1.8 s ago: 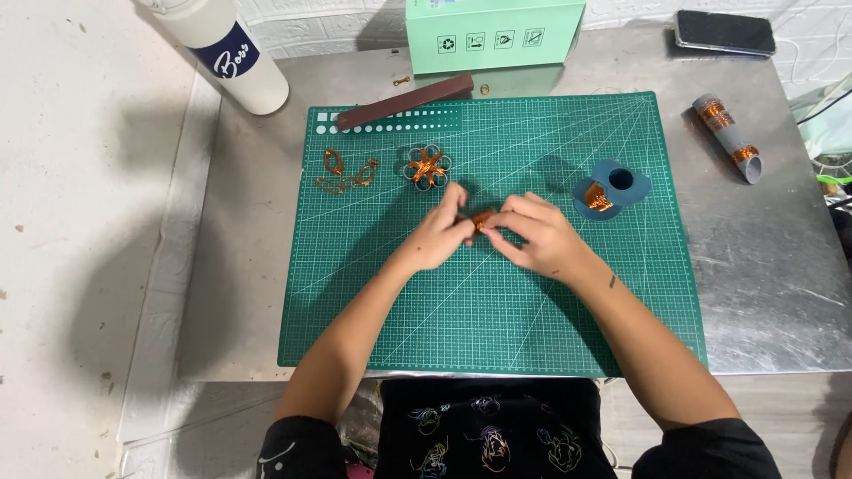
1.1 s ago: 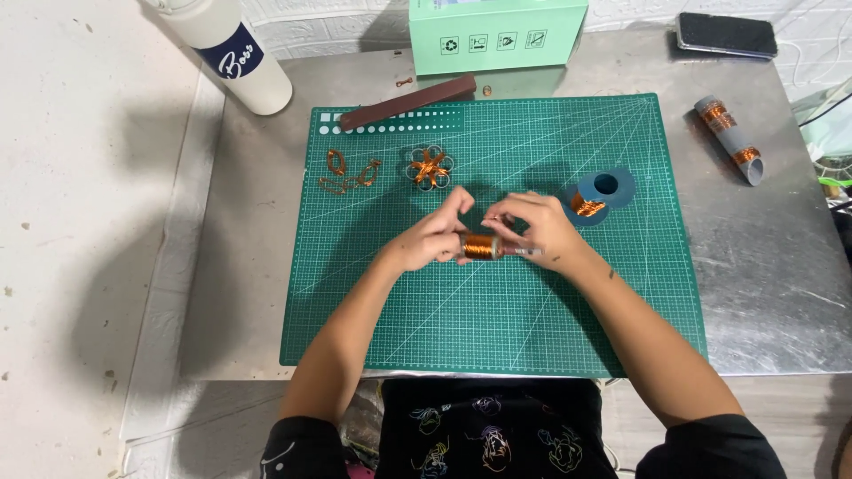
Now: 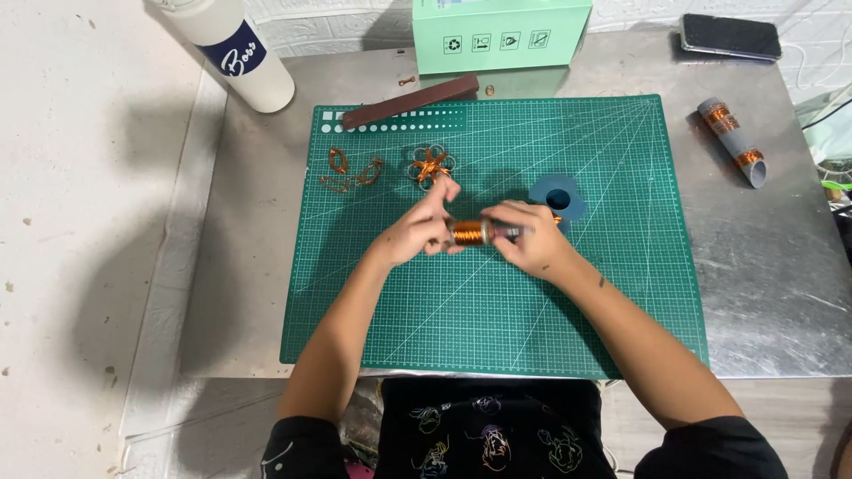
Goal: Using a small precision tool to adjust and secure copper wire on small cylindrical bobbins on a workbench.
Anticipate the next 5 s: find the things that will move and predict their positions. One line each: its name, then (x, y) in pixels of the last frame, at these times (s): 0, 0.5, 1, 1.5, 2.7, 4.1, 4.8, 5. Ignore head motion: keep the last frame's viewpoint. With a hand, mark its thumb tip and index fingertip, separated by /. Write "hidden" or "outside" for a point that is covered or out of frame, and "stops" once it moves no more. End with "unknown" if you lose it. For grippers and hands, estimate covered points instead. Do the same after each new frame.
copper-wrapped cylindrical tool: (471, 233) (472, 254) (465, 230) (472, 195) (431, 163) (326, 130) (467, 189) (474, 207)
blue spool of copper wire: (556, 204) (540, 205) (542, 204) (542, 204) (521, 210) hidden (615, 171) (615, 171)
left hand: (448, 235)/(458, 201) (461, 250)/(470, 228) (461, 240)/(462, 216) (466, 209)/(469, 195) (441, 171)/(440, 189) (334, 133)/(344, 147) (475, 205)/(483, 192) (466, 206)/(487, 205)
right hand: (487, 227)/(483, 223) (480, 243)/(479, 239) (474, 240)/(470, 229) (474, 238)/(470, 213) (494, 224)/(503, 178) (573, 182)/(596, 119) (485, 228)/(477, 226) (484, 224)/(479, 229)

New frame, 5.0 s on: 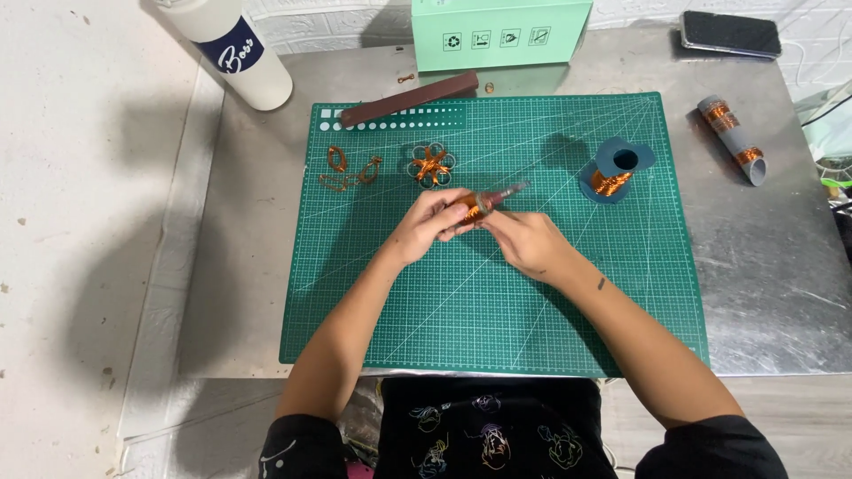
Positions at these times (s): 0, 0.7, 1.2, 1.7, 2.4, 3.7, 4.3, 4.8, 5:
copper-wrapped cylindrical tool: (475, 206) (490, 255) (469, 200) (485, 246) (481, 208) (467, 194) (483, 258) (473, 195) (469, 190)
blue spool of copper wire: (616, 170) (616, 170) (616, 170) (616, 170) (616, 170) (580, 187) (563, 195) (557, 197) (554, 196)
left hand: (468, 206)/(489, 204) (468, 245)/(484, 227) (450, 201)/(455, 195) (465, 242)/(480, 232) (460, 209)/(464, 205) (448, 195)/(446, 184) (468, 248)/(478, 230) (461, 201)/(461, 192) (481, 202)/(474, 199)
right hand: (485, 223)/(481, 228) (502, 212)/(502, 211) (481, 243)/(487, 246) (489, 226)/(488, 225) (482, 234)/(484, 235) (482, 229)/(479, 225) (488, 229)/(487, 227) (481, 230)/(485, 225) (481, 236)/(480, 220)

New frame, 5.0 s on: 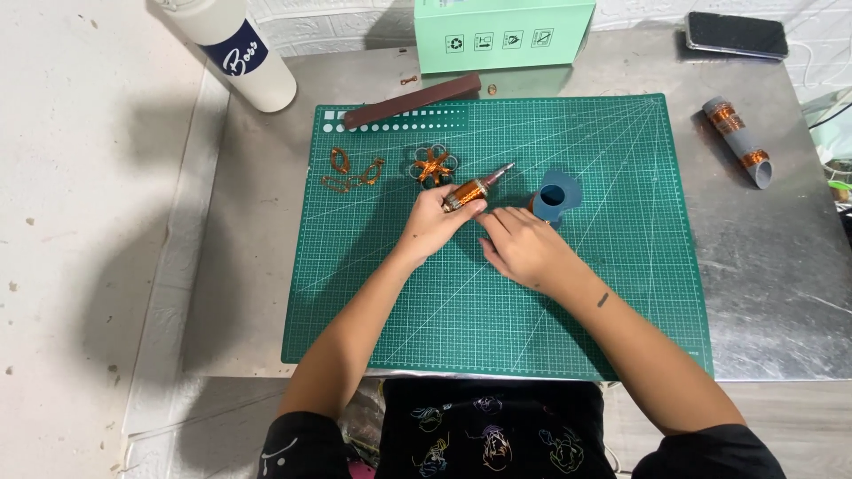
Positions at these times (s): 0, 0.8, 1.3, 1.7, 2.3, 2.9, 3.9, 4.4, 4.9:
copper-wrapped cylindrical tool: (470, 192) (437, 164) (379, 146) (321, 136) (252, 141) (450, 171) (472, 216) (479, 217) (492, 266)
blue spool of copper wire: (555, 198) (540, 200) (528, 219) (556, 233) (597, 219) (640, 205) stops
left hand: (482, 204)/(475, 200) (451, 178)/(447, 177) (397, 151)/(394, 164) (337, 137)/(336, 152) (266, 135)/(273, 157) (462, 184)/(461, 190) (469, 204)/(498, 199) (463, 228)/(477, 168) (478, 233)/(473, 242)
right hand: (482, 238)/(480, 222) (510, 217)/(515, 172) (500, 242)/(504, 185) (530, 264)/(517, 199) (601, 200)/(617, 135) (463, 221)/(460, 188) (470, 228)/(465, 214) (479, 233)/(482, 236) (485, 261)/(502, 276)

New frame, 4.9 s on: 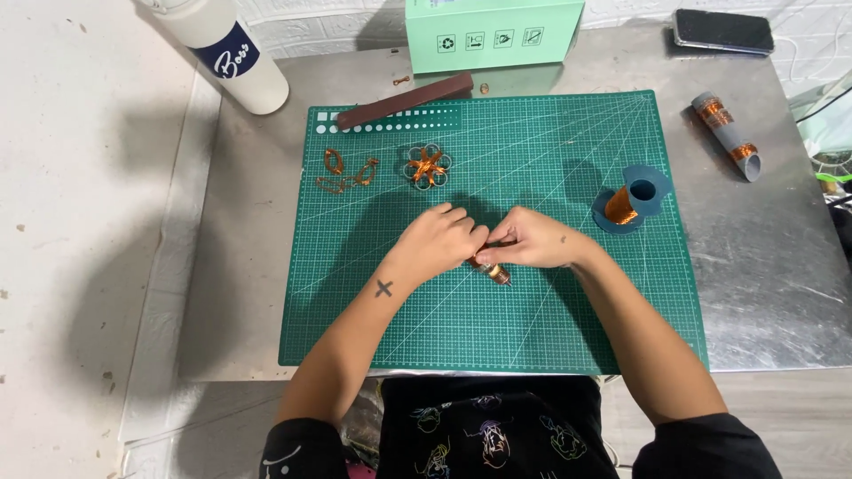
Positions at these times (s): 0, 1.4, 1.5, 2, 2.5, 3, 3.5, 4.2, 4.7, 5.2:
copper-wrapped cylindrical tool: (485, 263) (466, 231) (468, 235) (443, 207) (474, 237) (449, 211) (467, 233) (446, 215) (452, 243) (443, 212)
blue spool of copper wire: (631, 200) (631, 200) (631, 200) (631, 200) (631, 200) (631, 200) (613, 213) (562, 216) (562, 205) (529, 210)
left hand: (470, 232)/(466, 241) (447, 237)/(446, 234) (451, 243)/(447, 236) (432, 218)/(438, 203) (452, 244)/(454, 234) (436, 221)/(441, 214) (448, 241)/(444, 235) (426, 224)/(426, 226) (448, 248)/(442, 250) (422, 224)/(422, 229)
right hand: (478, 259)/(495, 274) (488, 215)/(481, 213) (490, 212)/(482, 215) (468, 240)/(466, 242) (501, 210)/(490, 212) (475, 241)/(467, 243) (494, 217)/(483, 221) (466, 244)/(471, 247) (478, 229)/(475, 230) (466, 234)/(468, 236)

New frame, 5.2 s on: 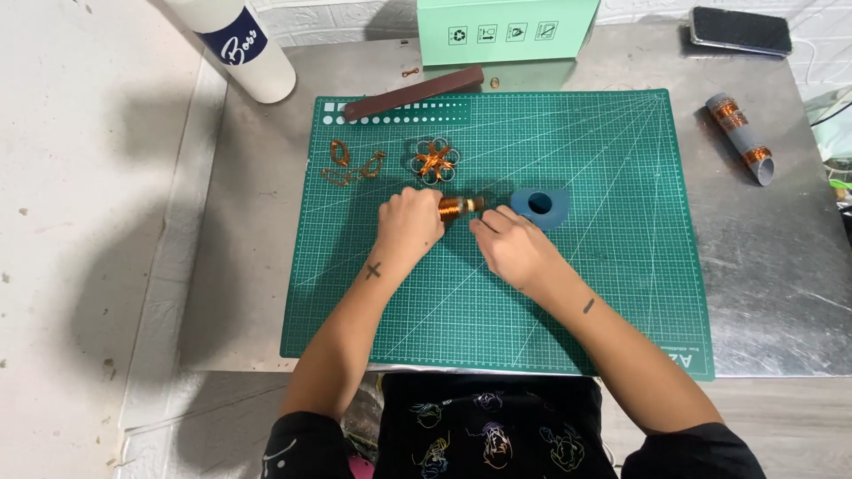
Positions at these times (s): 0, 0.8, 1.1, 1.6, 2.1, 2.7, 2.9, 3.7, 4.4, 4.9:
copper-wrapped cylindrical tool: (451, 208) (470, 235) (460, 206) (458, 191) (449, 183) (432, 172) (405, 161) (301, 145) (435, 181) (448, 198)
blue spool of copper wire: (539, 208) (545, 187) (541, 180) (545, 180) (533, 204) (534, 209) (543, 225) (652, 158) stops
left hand: (430, 219)/(430, 224) (464, 240)/(478, 227) (489, 227)/(484, 187) (485, 204)/(470, 192) (473, 194)/(462, 183) (459, 183)/(447, 172) (433, 168)/(422, 163) (331, 141)/(320, 139) (463, 194)/(452, 190) (454, 217)/(453, 204)
right hand: (475, 230)/(477, 232) (497, 215)/(488, 216) (495, 217)/(495, 217) (498, 213)/(494, 203) (469, 255)/(476, 199) (519, 219)/(541, 214) (525, 237)/(548, 234) (625, 174)/(668, 173) (470, 220)/(460, 208) (482, 236)/(472, 231)

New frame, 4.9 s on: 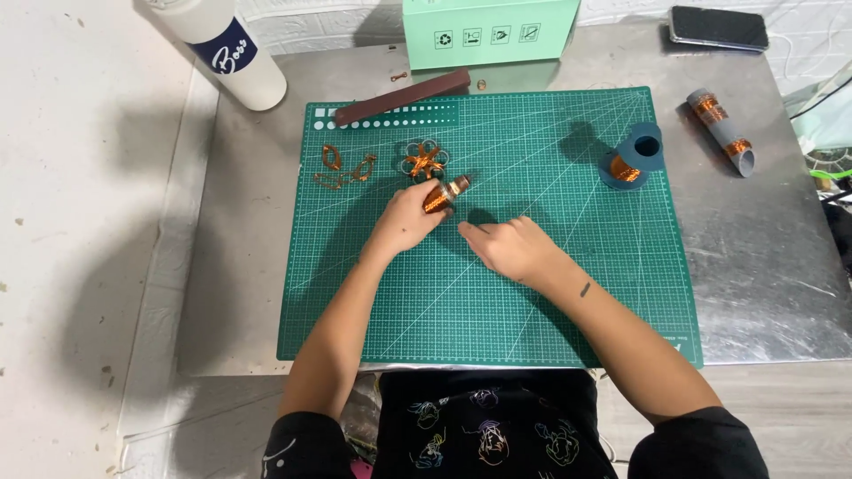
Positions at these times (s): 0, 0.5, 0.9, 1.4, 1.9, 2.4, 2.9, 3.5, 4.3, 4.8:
copper-wrapped cylindrical tool: (439, 198) (474, 236) (465, 223) (454, 213) (471, 235) (461, 222) (459, 216) (470, 234) (456, 218) (466, 236)
blue spool of copper wire: (632, 156) (632, 156) (632, 156) (632, 156) (632, 156) (632, 156) (615, 181) (588, 188) (561, 207) (566, 200)
left hand: (446, 216)/(444, 204) (466, 248)/(470, 233) (465, 233)/(473, 212) (442, 227)/(455, 203) (464, 243)/(477, 227) (447, 234)/(460, 212) (462, 230)/(472, 205) (455, 247)/(459, 236) (438, 232)/(449, 211) (459, 239)/(467, 231)
right hand: (473, 234)/(463, 229) (491, 218)/(480, 220) (495, 222)/(478, 223) (478, 229)/(474, 230) (491, 213)/(491, 222) (480, 231)/(473, 233) (482, 231)/(497, 242) (490, 221)/(479, 222) (477, 233)/(471, 232) (492, 215)/(498, 224)

